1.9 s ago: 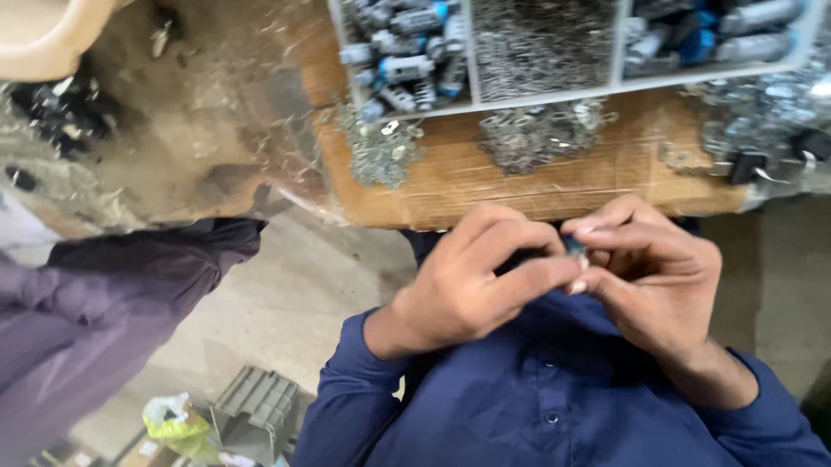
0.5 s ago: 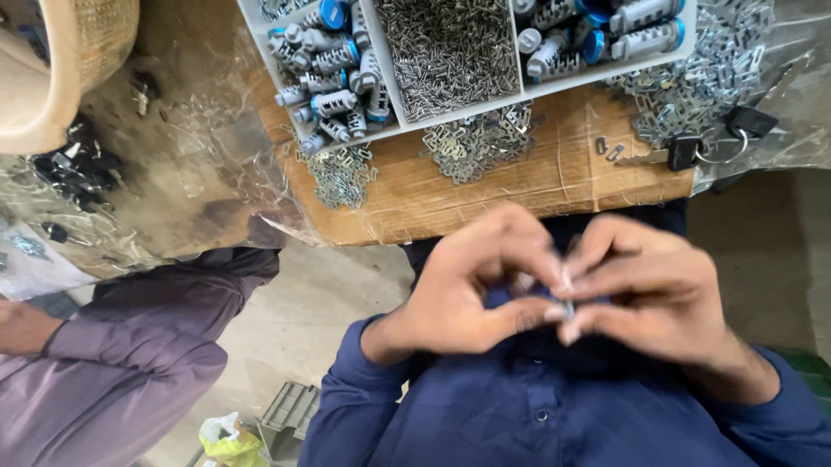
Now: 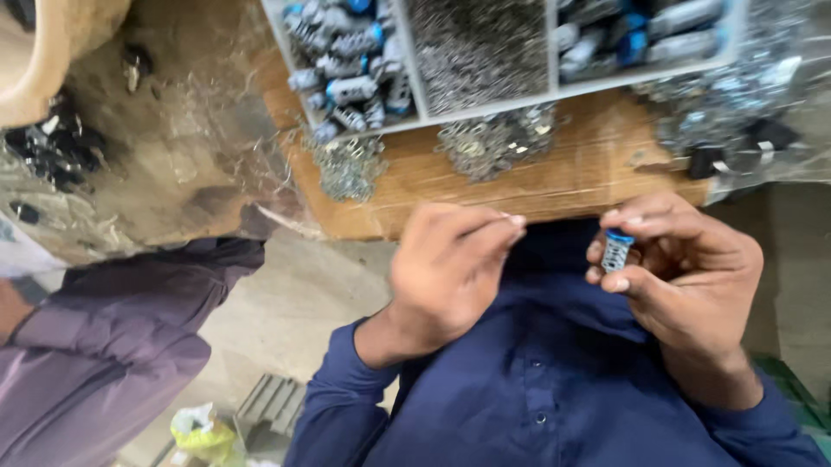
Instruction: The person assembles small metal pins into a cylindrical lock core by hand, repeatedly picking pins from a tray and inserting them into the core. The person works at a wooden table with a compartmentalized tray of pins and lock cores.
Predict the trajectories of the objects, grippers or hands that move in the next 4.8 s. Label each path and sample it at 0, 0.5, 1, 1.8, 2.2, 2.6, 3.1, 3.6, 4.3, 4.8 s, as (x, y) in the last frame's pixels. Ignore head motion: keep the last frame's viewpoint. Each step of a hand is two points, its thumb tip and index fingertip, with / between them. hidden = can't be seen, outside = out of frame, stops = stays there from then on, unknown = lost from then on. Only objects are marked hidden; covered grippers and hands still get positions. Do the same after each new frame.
grey lock core with blue cap: (617, 250) (518, 279) (518, 284) (535, 281) (536, 259) (552, 246) (581, 235) (607, 247) (628, 281) outside
pair of black-headed keys on a ring: (738, 149) (738, 149) (738, 149) (738, 149) (738, 149) (738, 149) (738, 149) (738, 149) (738, 149) (779, 167)
left hand: (522, 240)/(536, 222) (495, 301)/(502, 293) (454, 282)/(427, 239) (379, 204)/(369, 192) (443, 276)/(432, 269) (499, 263)/(493, 256) (549, 264)/(563, 259) (597, 265)/(596, 254) (605, 279)/(649, 257) (750, 173)/(762, 127)
right hand: (608, 271)/(628, 232) (531, 296)/(531, 252) (522, 318)/(522, 277) (532, 297)/(541, 256) (536, 283)/(546, 243) (551, 269)/(562, 223) (582, 260)/(593, 212) (603, 283)/(618, 231) (625, 293)/(629, 248) (764, 222)/(768, 203)

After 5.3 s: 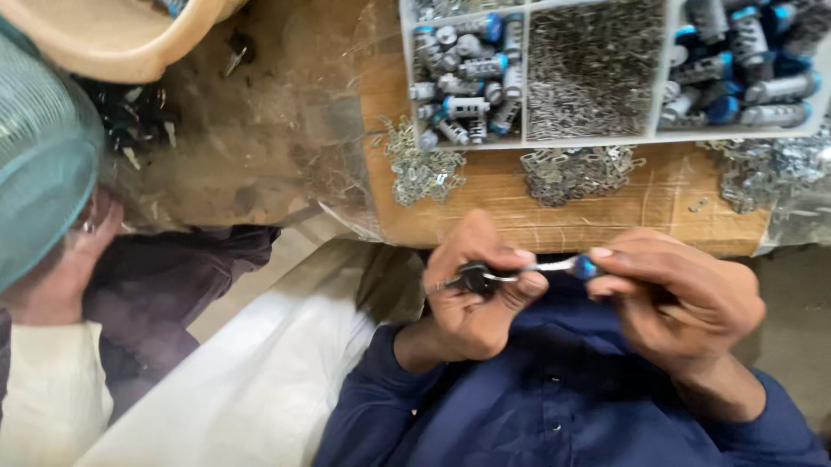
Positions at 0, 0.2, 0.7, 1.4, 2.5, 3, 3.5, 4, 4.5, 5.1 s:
grey lock core with blue cap: (583, 267) (581, 289) (601, 354) hidden hidden hidden hidden hidden hidden hidden
pair of black-headed keys on a ring: (483, 276) (536, 328) (537, 361) hidden hidden hidden hidden hidden hidden hidden
grey lock core with blue cap: hidden hidden hidden outside (668, 46) (668, 60) (663, 48) (662, 43) (664, 48) (683, 22)
left hand: (541, 285)/(521, 266) (574, 330)/(556, 305) (571, 376)/(603, 372) (587, 66)/(586, 52) (621, 41)/(616, 12) (630, 60)/(601, 52) (646, 32)/(612, 19) (608, 53)/(593, 29) (617, 72)/(610, 42) (605, 57)/(585, 33)
right hand: (602, 262)/(604, 250) (624, 271)/(611, 262) (635, 319)/(641, 299) (788, 27)/outside (644, 89)/(719, 16) (640, 100)/(703, 48) (645, 86)/(697, 38) (653, 86)/(714, 11) (654, 87)/(702, 31) (671, 68)/(686, 21)

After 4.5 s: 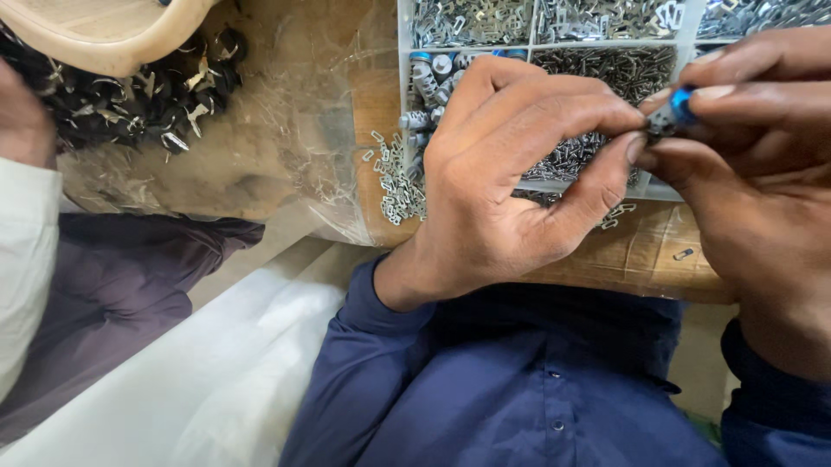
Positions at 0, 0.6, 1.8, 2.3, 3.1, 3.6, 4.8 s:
grey lock core with blue cap: (670, 113) (691, 87) (662, 123) (693, 81) (662, 120) (656, 106) (692, 81)
left hand: (622, 146)/(617, 123) (612, 125)/(595, 102) (618, 133)/(595, 124) (601, 109)/(598, 78) (643, 132)/(606, 119) (610, 112)/(597, 105) (625, 112)/(620, 101)
right hand: (656, 146)/(708, 107) (675, 129)/(694, 88) (643, 136)/(704, 95) (670, 119)/(716, 63) (641, 146)/(701, 120) (653, 136)/(705, 87) (686, 130)/(738, 79)

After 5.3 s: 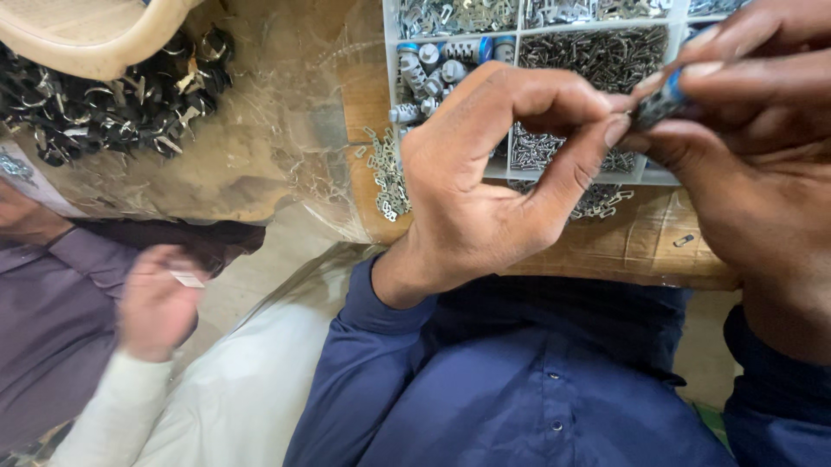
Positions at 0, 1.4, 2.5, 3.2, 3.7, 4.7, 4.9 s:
grey lock core with blue cap: (662, 99) (657, 115) (765, 383) (714, 396) (748, 372) outside (829, 344)
left hand: (600, 128)/(581, 122) (627, 134)/(616, 111) outside outside outside (631, 304)/(661, 294) (651, 309)/(672, 279)
right hand: (648, 125)/(697, 84) (641, 135)/(693, 106) (736, 386)/(782, 380) (684, 394)/(726, 389) (714, 378)/(764, 374) (775, 306)/outside (765, 346)/outside

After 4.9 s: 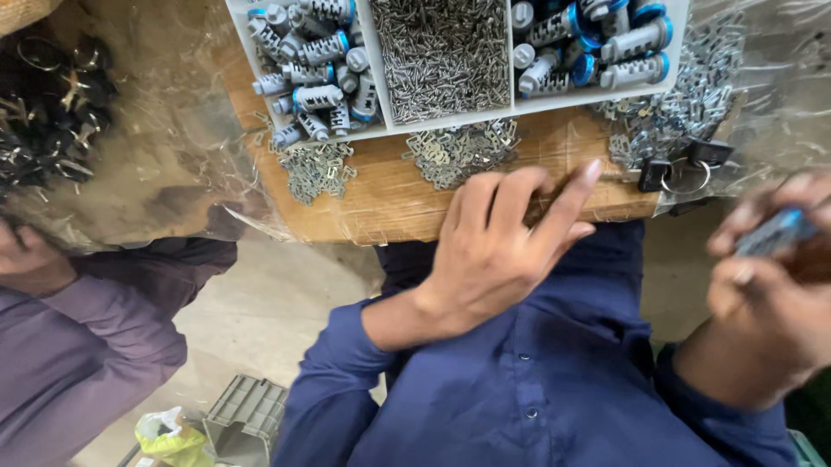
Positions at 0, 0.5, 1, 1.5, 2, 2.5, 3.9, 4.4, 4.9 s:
grey lock core with blue cap: (774, 235) (565, 261) (487, 283) (510, 290) (517, 286) (530, 261) (568, 261) (619, 267) (565, 256)
left hand: (568, 226)/(576, 184) (531, 266)/(528, 255) (452, 295)/(467, 286) (423, 254)/(413, 223) (435, 249)/(431, 227) (502, 269)/(508, 261) (528, 279)/(543, 268) (560, 246)/(566, 208) (532, 267)/(531, 256)
right hand: (710, 253)/(790, 216) (557, 280)/(573, 239) (497, 295)/(499, 258) (504, 302)/(509, 273) (511, 298)/(519, 263) (528, 277)/(539, 237) (562, 280)/(576, 244) (598, 291)/(620, 249) (562, 278)/(579, 233)

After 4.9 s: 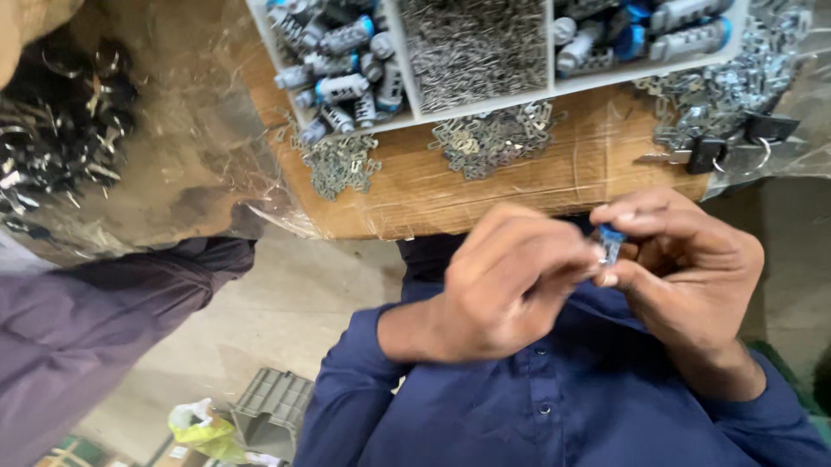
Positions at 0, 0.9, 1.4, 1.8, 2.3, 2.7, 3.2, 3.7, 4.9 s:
grey lock core with blue cap: (609, 244) (498, 292) (555, 270) (565, 253) (584, 244) (537, 276) (567, 265) (559, 254) (633, 286)
left hand: (578, 256)/(581, 244) (484, 314)/(497, 296) (459, 266)/(461, 252) (495, 246)/(494, 236) (543, 274)/(558, 259) (513, 296)/(529, 283) (467, 251)/(468, 243) (536, 278)/(544, 270) (623, 316)/(639, 307)
right hand: (606, 268)/(624, 219) (520, 324)/(511, 289) (550, 289)/(557, 248) (561, 275)/(570, 230) (580, 266)/(590, 225) (547, 299)/(544, 260) (562, 281)/(571, 242) (562, 271)/(568, 230) (632, 309)/(627, 267)

